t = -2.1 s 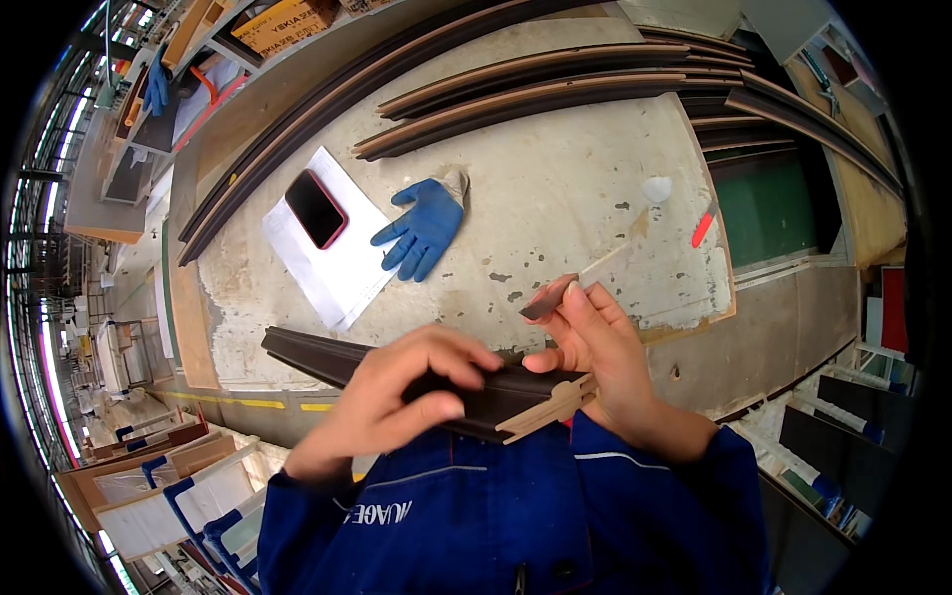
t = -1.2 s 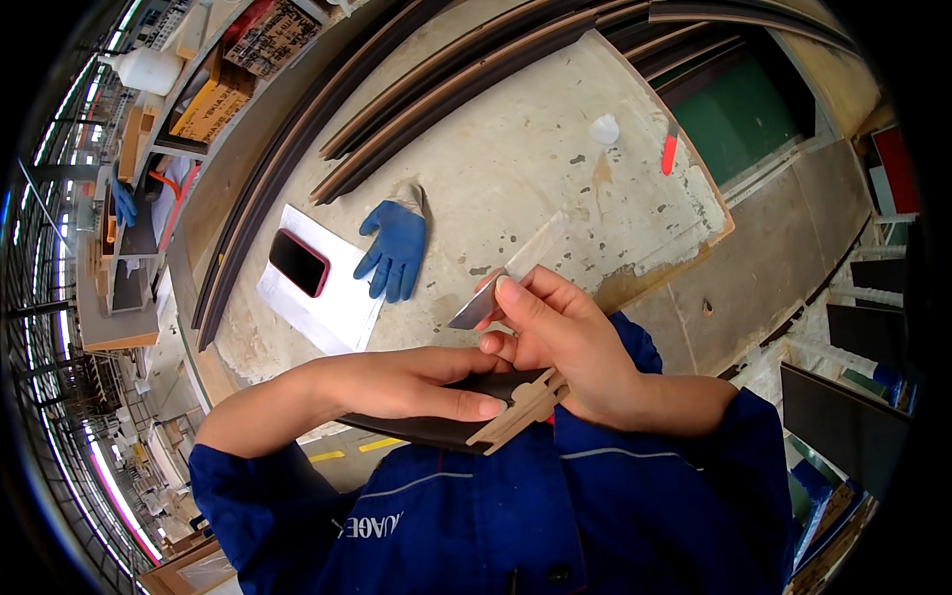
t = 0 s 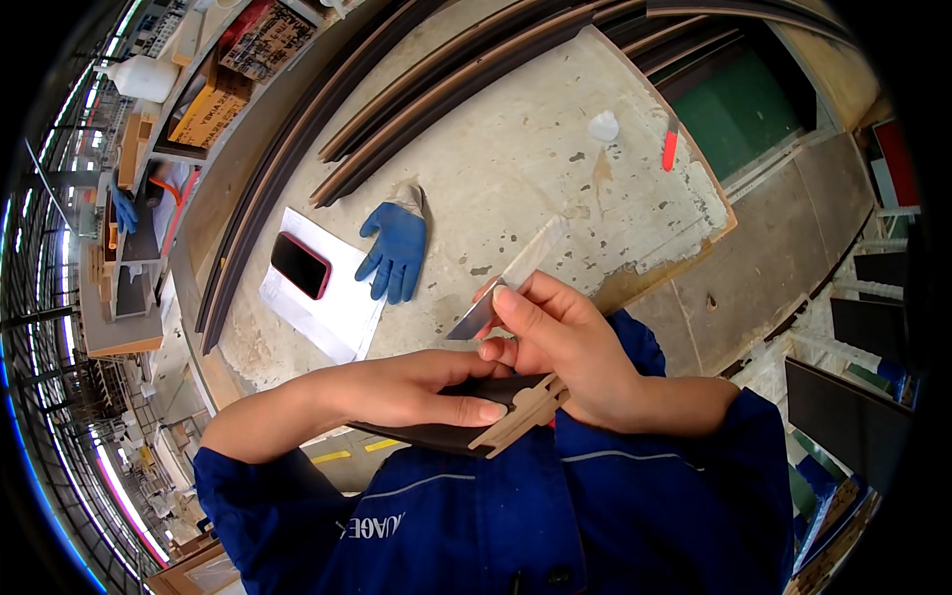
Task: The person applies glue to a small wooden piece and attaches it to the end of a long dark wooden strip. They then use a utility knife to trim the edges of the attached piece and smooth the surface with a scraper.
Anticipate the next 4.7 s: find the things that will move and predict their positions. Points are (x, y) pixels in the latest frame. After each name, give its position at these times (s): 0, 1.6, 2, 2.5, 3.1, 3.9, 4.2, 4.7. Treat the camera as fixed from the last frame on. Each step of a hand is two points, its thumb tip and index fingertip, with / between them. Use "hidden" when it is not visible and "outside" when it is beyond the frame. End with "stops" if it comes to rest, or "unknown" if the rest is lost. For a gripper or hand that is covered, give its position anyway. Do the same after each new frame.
long dark wooden strip with mitred end: (446, 428) (447, 427) (447, 425) (445, 420) (439, 410) (440, 408) (444, 407) (449, 405)
metal scraper blade with taped handle: (509, 280) (504, 280) (509, 281) (620, 464) (534, 497) (542, 481) (545, 480) (550, 480)
left hand: (504, 421)/(523, 392) (499, 418)/(521, 386) (505, 410)/(521, 393) (501, 407)/(519, 387) (480, 453)/(523, 378) (497, 436)/(504, 393) (502, 430)/(506, 392) (509, 423)/(506, 394)
right hand: (503, 294)/(474, 304) (501, 294)/(472, 300) (504, 295)/(478, 302) (570, 445)/(569, 426) (542, 471)/(525, 473) (541, 452)/(531, 453) (541, 448)/(531, 450) (541, 443)/(537, 447)

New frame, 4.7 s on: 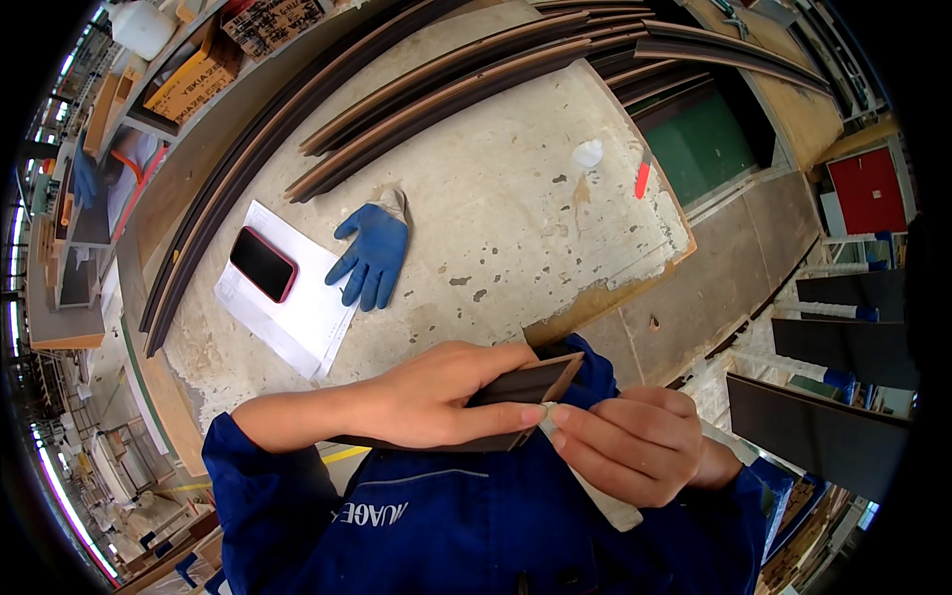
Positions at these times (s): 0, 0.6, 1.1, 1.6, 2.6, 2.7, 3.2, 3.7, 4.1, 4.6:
long dark wooden strip with mitred end: (470, 408) (458, 386) (439, 374) (443, 367) (461, 370) (460, 370) (448, 372) stops
metal scraper blade with taped handle: (588, 467) (582, 433) (546, 369) (543, 368) (536, 372) (537, 372) (538, 375) stops
left hand: (541, 419)/(523, 394) (524, 387)/(505, 354) (526, 381)/(511, 322) (521, 384)/(510, 318) (518, 383)/(507, 324) stops
right hand: (573, 434)/(573, 438) (612, 408)/(609, 345) (554, 384)/(573, 386) (552, 381)/(569, 397) (544, 386)/(560, 400) stops

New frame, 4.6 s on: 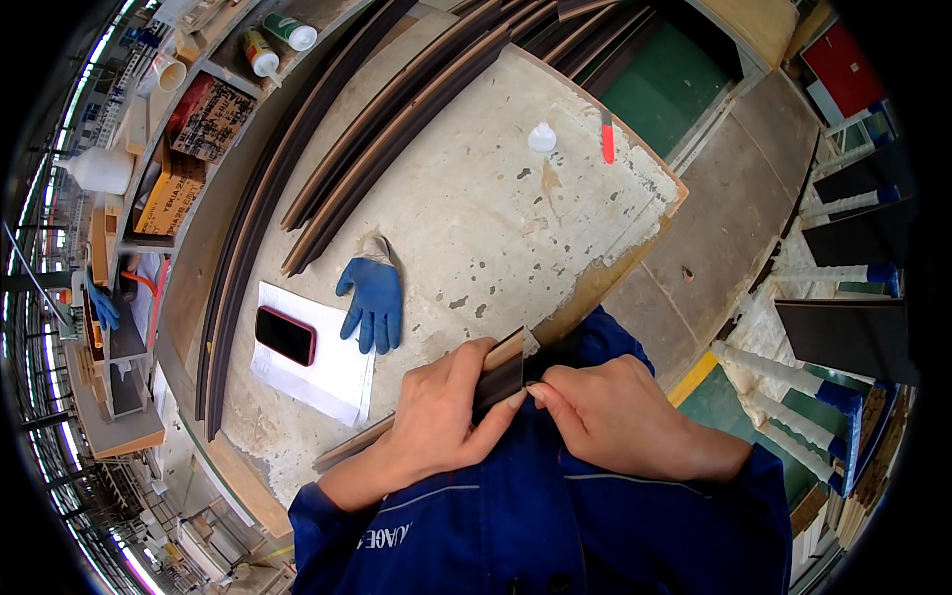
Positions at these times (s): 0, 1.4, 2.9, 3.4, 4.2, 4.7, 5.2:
long dark wooden strip with mitred end: (437, 405) (430, 407) (405, 417) (411, 420) (421, 411) (427, 408) (435, 406)
left hand: (515, 400)/(493, 346) (524, 395)/(495, 340) (534, 378)/(506, 319) (534, 387)/(502, 324) (528, 389)/(497, 331) (528, 388)/(499, 332) (524, 394)/(496, 337)
right hand: (534, 396)/(563, 406) (539, 388)/(563, 400) (555, 370)/(565, 384) (552, 379)/(561, 393) (544, 385)/(564, 394) stops

